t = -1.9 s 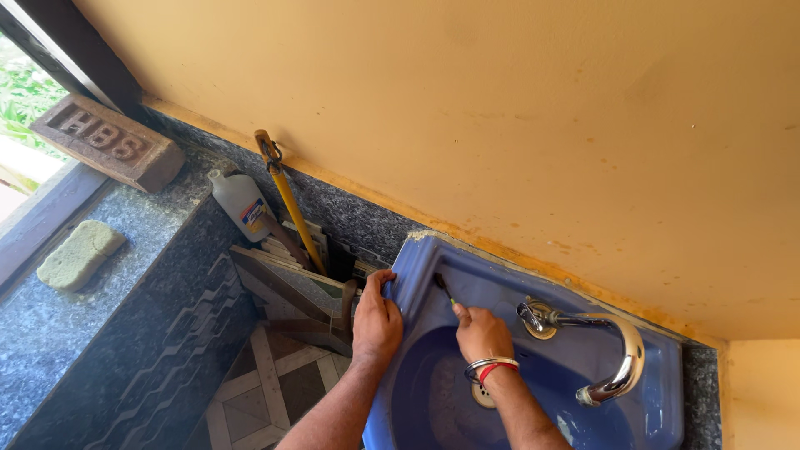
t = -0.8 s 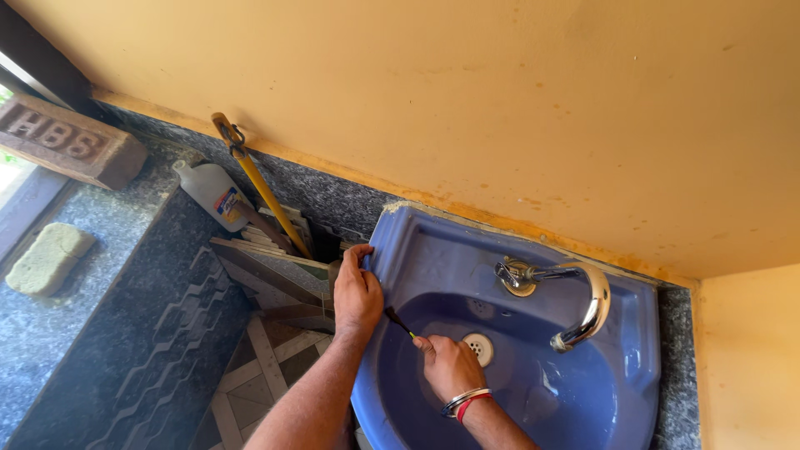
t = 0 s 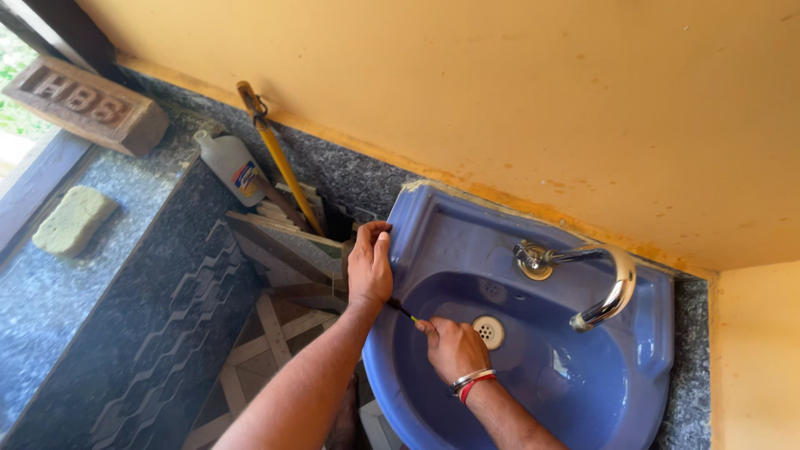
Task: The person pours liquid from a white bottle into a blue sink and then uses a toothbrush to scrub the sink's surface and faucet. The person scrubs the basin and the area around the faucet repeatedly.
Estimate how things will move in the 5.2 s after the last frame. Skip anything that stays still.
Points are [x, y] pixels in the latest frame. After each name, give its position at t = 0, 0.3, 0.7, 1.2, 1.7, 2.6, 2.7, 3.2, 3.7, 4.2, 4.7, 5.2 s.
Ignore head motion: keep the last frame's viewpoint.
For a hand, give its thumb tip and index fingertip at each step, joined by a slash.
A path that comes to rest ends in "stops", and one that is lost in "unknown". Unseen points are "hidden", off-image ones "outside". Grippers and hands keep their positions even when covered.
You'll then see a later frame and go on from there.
black and green toothbrush: [411, 316] [406, 318] [391, 340] [396, 350] [400, 343] [422, 314] [419, 336] [424, 309] [458, 272] [480, 271] [505, 281] [507, 282]
left hand: [381, 235]/[384, 228] [333, 252]/[353, 245] [300, 289]/[327, 280] [298, 294]/[325, 286] [329, 277]/[346, 271] [371, 252]/[377, 246] [379, 251]/[381, 245] [383, 250]/[375, 239] stops
right hand: [421, 324]/[430, 339] [420, 324]/[427, 334] [401, 335]/[417, 347] [405, 343]/[416, 353] [413, 336]/[422, 347] [433, 318]/[441, 331] [430, 336]/[439, 349] [435, 312]/[444, 326] [462, 278]/[471, 296] [481, 278]/[483, 302] [507, 285]/[506, 308] [511, 289]/[510, 313]

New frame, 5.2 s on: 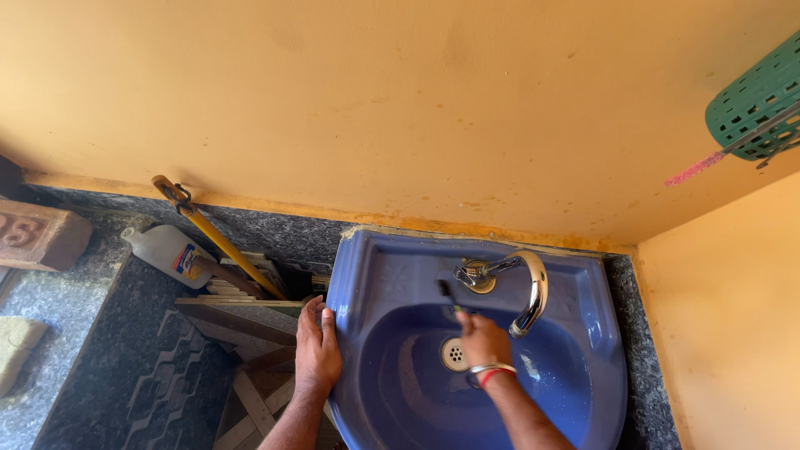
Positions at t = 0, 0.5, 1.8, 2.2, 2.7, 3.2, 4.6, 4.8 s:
black and green toothbrush: [455, 305] [439, 301] [492, 306] [494, 309] [489, 305] [489, 306] [476, 311] [472, 294]
left hand: [325, 309]/[316, 299] [323, 310]/[314, 300] [383, 271]/[361, 247] [379, 272]/[362, 252] stops
right hand: [459, 312]/[465, 334] [447, 309]/[451, 326] [492, 317]/[486, 335] [493, 320]/[490, 342] [489, 313]/[484, 336] [487, 315]/[483, 338] [477, 323]/[481, 342] [473, 305]/[478, 325]

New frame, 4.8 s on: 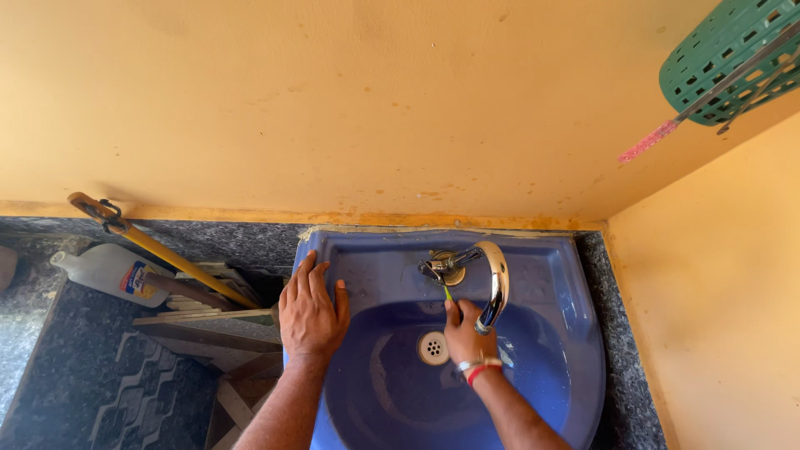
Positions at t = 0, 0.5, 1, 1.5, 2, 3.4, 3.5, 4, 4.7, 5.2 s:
black and green toothbrush: [445, 289] [448, 295] [449, 298] [452, 299] [452, 296] [458, 303] [490, 328] [507, 308] [508, 308] [518, 315]
right hand: [447, 300]/[453, 320] [450, 307]/[453, 329] [453, 309]/[458, 330] [454, 312]/[458, 334] [455, 310]/[456, 335] [465, 319]/[471, 334] [483, 327]/[486, 345] [508, 319]/[501, 346] [507, 319]/[500, 347] [514, 324]/[506, 351]

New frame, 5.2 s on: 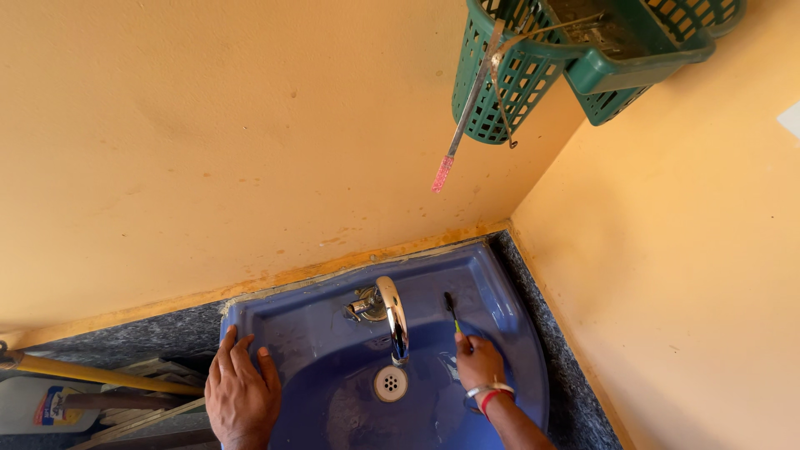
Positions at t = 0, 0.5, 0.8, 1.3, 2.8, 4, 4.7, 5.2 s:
black and green toothbrush: [456, 323] [447, 318] [408, 339] [448, 309] [473, 302] [450, 332] [478, 334] [448, 322]
right hand: [454, 332]/[454, 361] [447, 327]/[447, 356] [415, 341]/[412, 366] [448, 318]/[443, 345] [476, 309]/[486, 330] [454, 340]/[457, 376] [478, 341]/[475, 376] [452, 328]/[453, 358]

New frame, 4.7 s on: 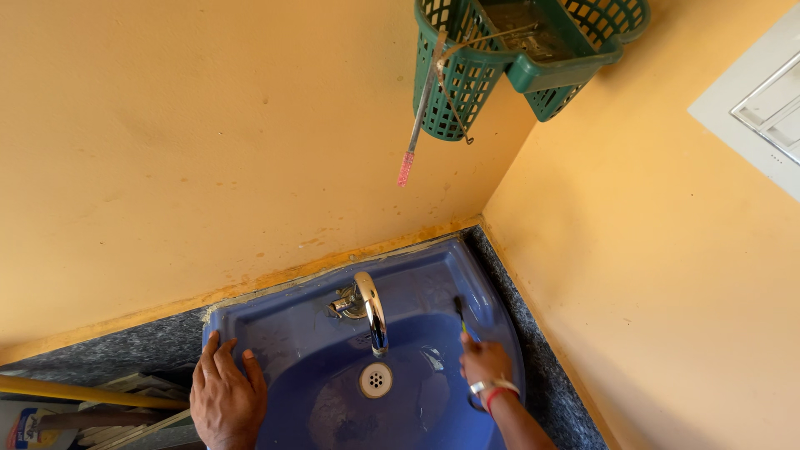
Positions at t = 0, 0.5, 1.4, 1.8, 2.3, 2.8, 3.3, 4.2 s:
black and green toothbrush: [462, 324] [432, 314] [429, 272] [410, 283] [365, 288] [396, 285] [435, 271] [456, 264]
right hand: [462, 330]/[462, 365] [437, 319]/[439, 348] [425, 285]/[420, 308] [419, 288]/[421, 312] [382, 305]/[383, 331] [405, 291]/[411, 323] [439, 277]/[435, 303] [454, 268]/[452, 293]

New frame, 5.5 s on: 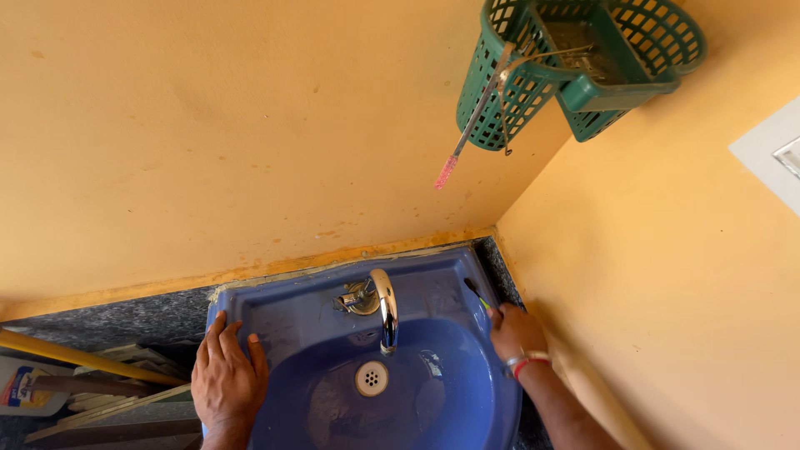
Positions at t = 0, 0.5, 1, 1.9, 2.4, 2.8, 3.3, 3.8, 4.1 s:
black and green toothbrush: [482, 301] [492, 313] [489, 297] [483, 275] [497, 316] [480, 277] [489, 301] [485, 302] [484, 287]
right hand: [490, 309]/[499, 321] [503, 310]/[514, 307] [499, 293]/[510, 290] [495, 281]/[511, 285] [509, 323]/[516, 333] [490, 289]/[494, 300] [497, 311]/[502, 324] [495, 314]/[498, 323] [491, 297]/[496, 306]

